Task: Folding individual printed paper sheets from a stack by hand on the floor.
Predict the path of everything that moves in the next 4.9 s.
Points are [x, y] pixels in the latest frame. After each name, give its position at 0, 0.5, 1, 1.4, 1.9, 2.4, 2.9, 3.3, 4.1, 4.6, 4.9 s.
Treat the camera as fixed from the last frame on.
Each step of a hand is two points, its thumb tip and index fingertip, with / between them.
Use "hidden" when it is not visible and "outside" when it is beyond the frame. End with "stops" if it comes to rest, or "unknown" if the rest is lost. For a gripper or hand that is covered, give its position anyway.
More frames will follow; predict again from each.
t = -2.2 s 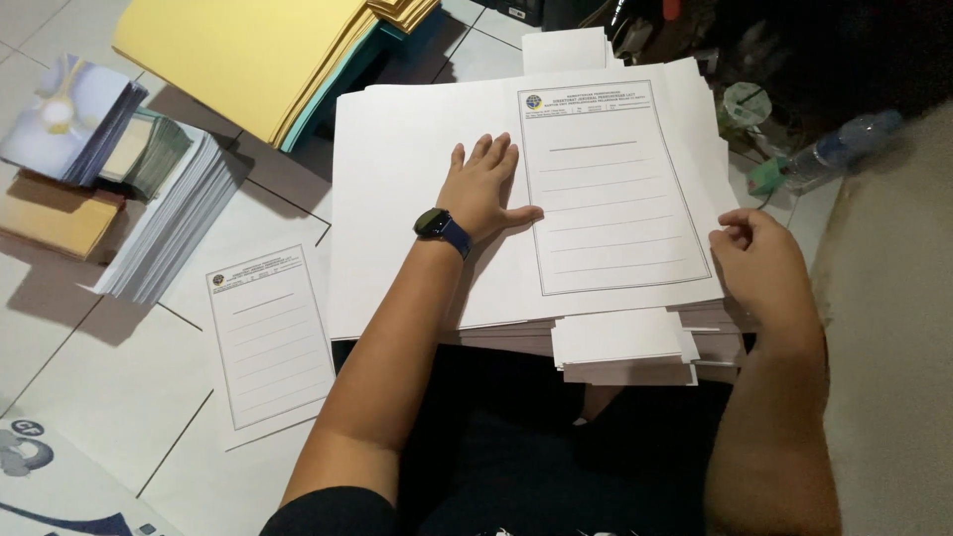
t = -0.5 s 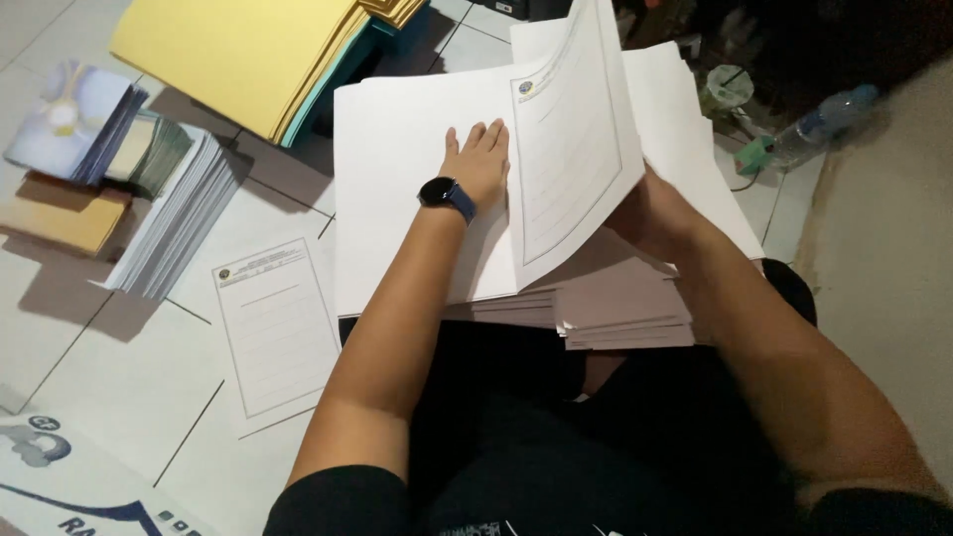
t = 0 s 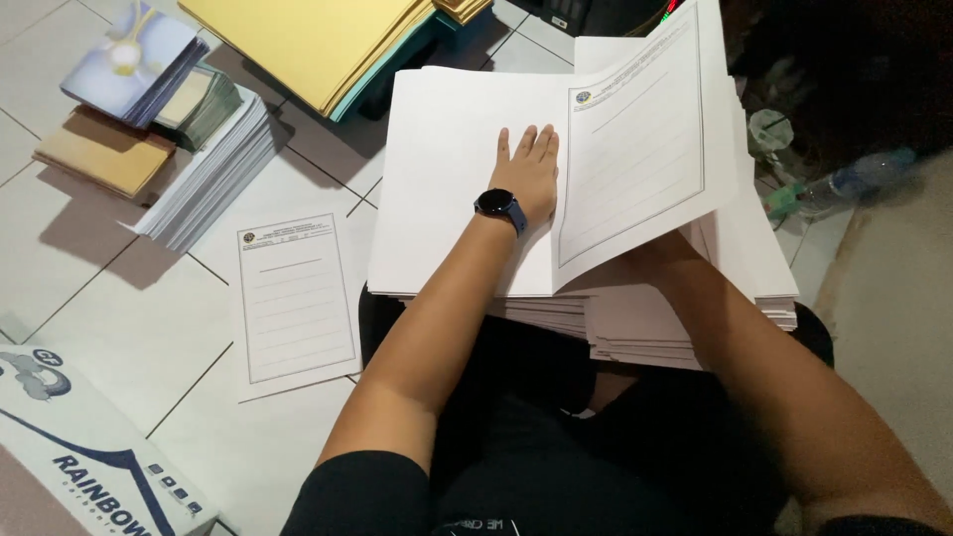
white printed paper folder: [640, 164] [572, 170] [551, 186] [552, 181] [567, 198] [573, 199] [576, 203] [577, 196] [578, 201] [592, 203] [594, 202]
left hand: [548, 167]/[555, 138] [559, 169]/[540, 141] [378, 223]/[371, 221] [382, 222]/[373, 220] [577, 157]/[563, 126] [582, 165]/[566, 120] [591, 175]/[577, 126] [588, 171]/[580, 127] [584, 169]/[557, 119] [577, 164]/[558, 120] [572, 166]/[556, 123]
right hand: [652, 127]/[575, 142] [576, 173]/[554, 170] [564, 245]/[556, 206] [680, 247]/[693, 214] [708, 253]/[700, 216] [752, 256]/[761, 223] [679, 112]/[703, 73] [681, 217]/[690, 161] [600, 228]/[632, 168] [570, 104]/[602, 57] [636, 99]/[665, 65]

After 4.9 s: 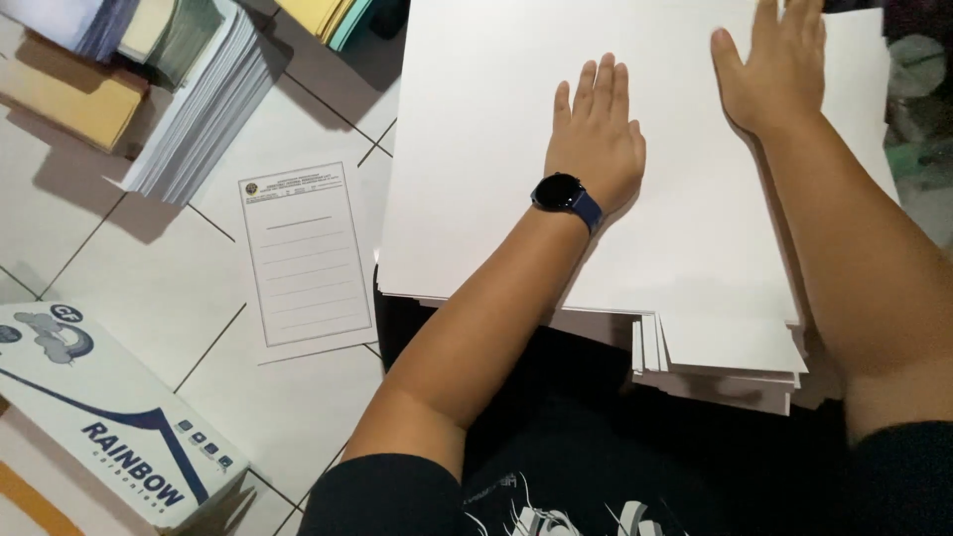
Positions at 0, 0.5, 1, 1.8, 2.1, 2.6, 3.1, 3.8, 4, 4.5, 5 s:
white printed paper folder: [648, 164] [655, 162] [679, 159] [542, 145] stops
white printed paper folder: [307, 258] [307, 258] [307, 258] [307, 258] [309, 254] [322, 244] [303, 243] [491, 107] [725, 110] [724, 157] [748, 163]
left hand: [630, 127]/[615, 68] [646, 173]/[632, 113] [750, 26]/outside [496, 288]/[502, 262] [286, 302]/[252, 298] [282, 310]/[237, 319] [249, 308]/[224, 308] [427, 287]/[422, 283] [617, 119]/[595, 98] [634, 189]/[632, 132] [641, 230]/[643, 143]
right hand: [725, 33]/outside [678, 275]/[766, 225] [694, 276]/[779, 231] [534, 318]/[595, 240] [331, 374]/[320, 307] [388, 331]/[382, 314] [368, 338]/[360, 318] [728, 298]/[781, 212] [885, 280]/[921, 220] [869, 269]/[878, 233] [900, 294]/[898, 259]

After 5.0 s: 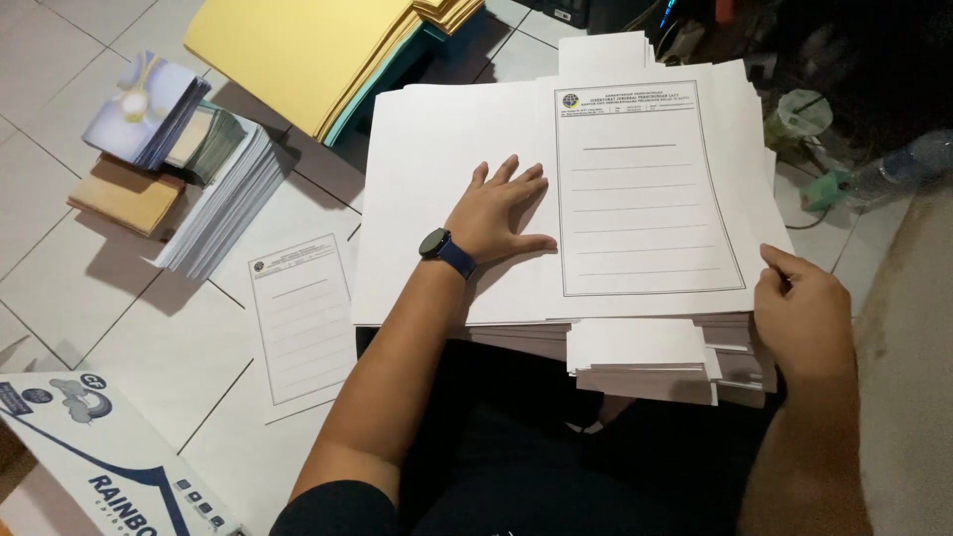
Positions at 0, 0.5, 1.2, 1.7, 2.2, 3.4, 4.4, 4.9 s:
white printed paper folder: [648, 194] [641, 195] [640, 192] [641, 195] [642, 164] [566, 205] stops
left hand: [555, 254]/[547, 185] [555, 262]/[545, 183] [552, 270]/[543, 188] [550, 270]/[540, 194] [539, 209]/[555, 188] [515, 186]/[529, 145] [542, 180]/[541, 149] [538, 174]/[534, 147]
right hand: [774, 283]/[770, 255] [729, 282]/[758, 263] [723, 283]/[759, 274] [755, 264]/[762, 243] [638, 208]/[646, 178] [551, 267]/[542, 227] [621, 283]/[616, 268] [609, 298]/[601, 287]

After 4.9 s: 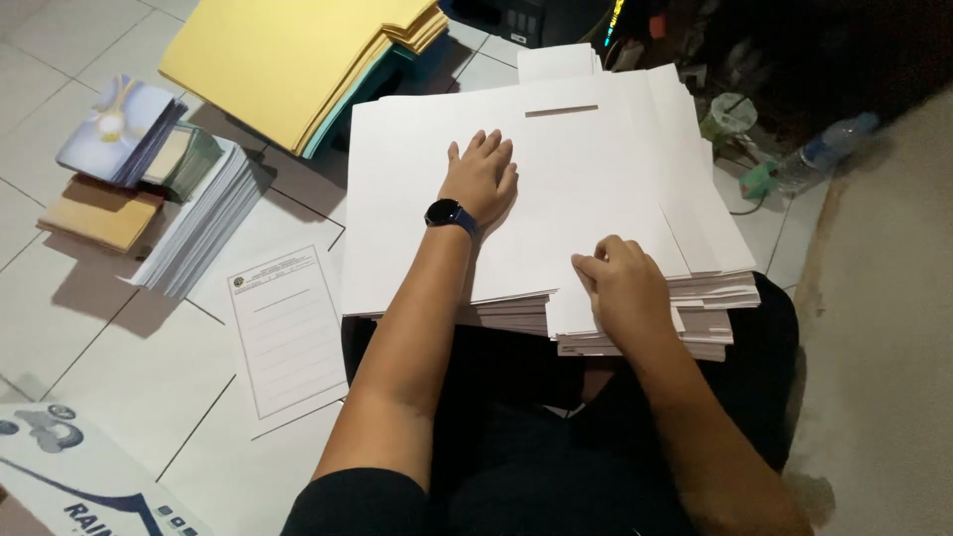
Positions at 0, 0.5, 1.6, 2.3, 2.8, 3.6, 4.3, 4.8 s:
white printed paper folder: [536, 201] [545, 202] [544, 207] [541, 198] [545, 192] [542, 178] [533, 187] [523, 185]
left hand: [514, 168]/[509, 146] [516, 165]/[510, 141] [513, 176]/[508, 139] [520, 176]/[513, 137] [517, 174]/[506, 131] [548, 218]/[536, 184] [528, 87]/[511, 49] [552, 252]/[560, 214]
right hand: [586, 274]/[578, 265] [617, 249]/[631, 224] [594, 120]/[639, 79] [597, 66]/[619, 50] [530, 100]/[536, 87] [600, 253]/[632, 212] [602, 276]/[632, 225] [600, 255]/[622, 216]

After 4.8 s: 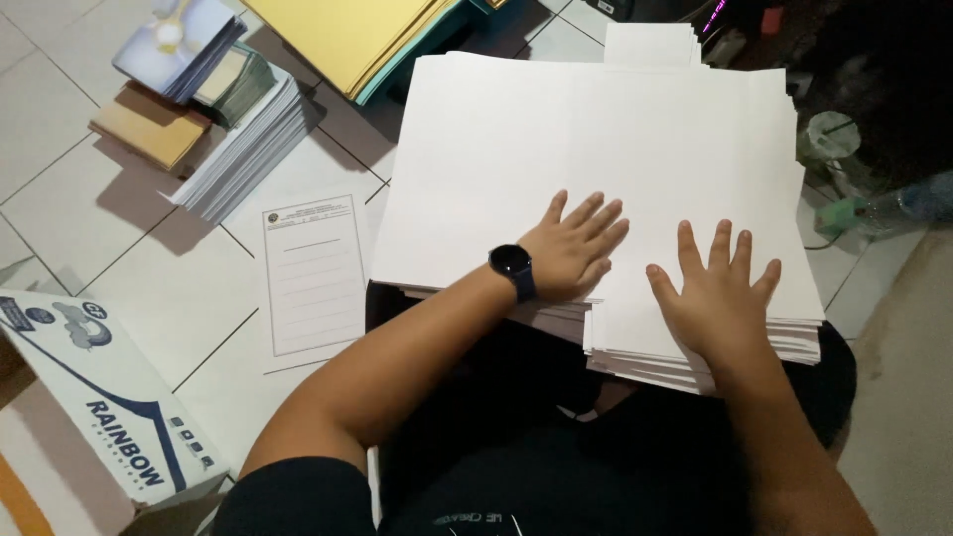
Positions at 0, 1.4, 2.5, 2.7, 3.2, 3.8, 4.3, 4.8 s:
white printed paper folder: [593, 182] [503, 163] [503, 163] [503, 163] [503, 163] [503, 163] [503, 163] hidden
white printed paper folder: [314, 278] [257, 223] [689, 188] [687, 187] [687, 183] [699, 181] [658, 127] [597, 191]
left hand: [604, 257]/[621, 217] [194, 324]/[195, 328] [601, 227]/[599, 167] [602, 244]/[598, 167] [601, 248]/[597, 172] [587, 199]/[597, 175] [580, 194]/[595, 176] [503, 120]/[484, 65]
right hand: [654, 270]/[687, 232] [285, 341]/[307, 291] [784, 276]/[808, 245] [778, 274]/[798, 244] [776, 270]/[807, 252] [825, 160]/[779, 149] [599, 205]/[596, 167] [559, 257]/[575, 203]

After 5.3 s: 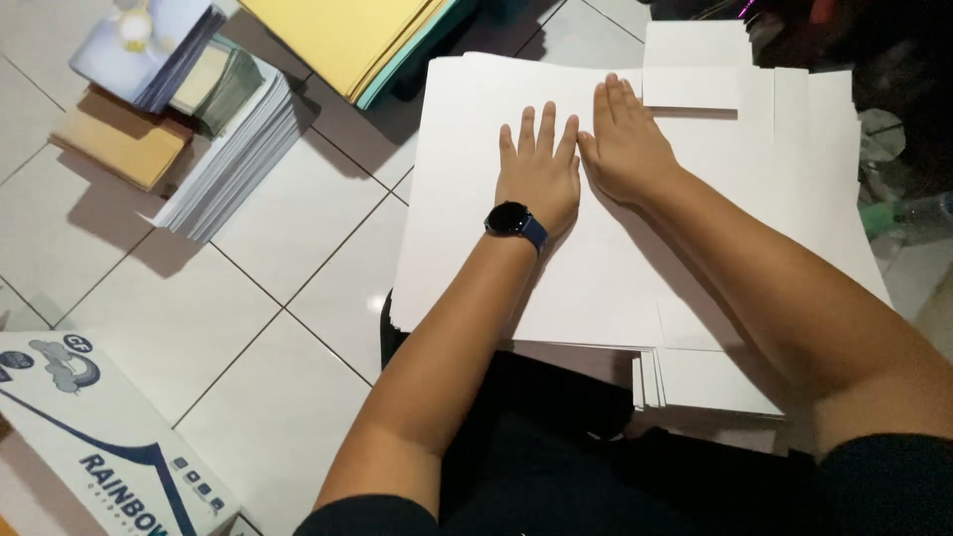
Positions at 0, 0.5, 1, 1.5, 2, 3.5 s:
white printed paper folder: [618, 208] [624, 217] [637, 219] [632, 208] [626, 201] [645, 207]
left hand: [577, 158]/[571, 117] [596, 148]/[571, 108] [632, 149]/[612, 117] [655, 162]/[640, 115] [649, 160]/[637, 110] [643, 162]/[624, 113]
right hand: [585, 141]/[605, 94] [685, 215]/[695, 173] [832, 312]/[822, 235] [764, 192]/[796, 145] [762, 183]/[789, 129] [648, 112]/[673, 57]

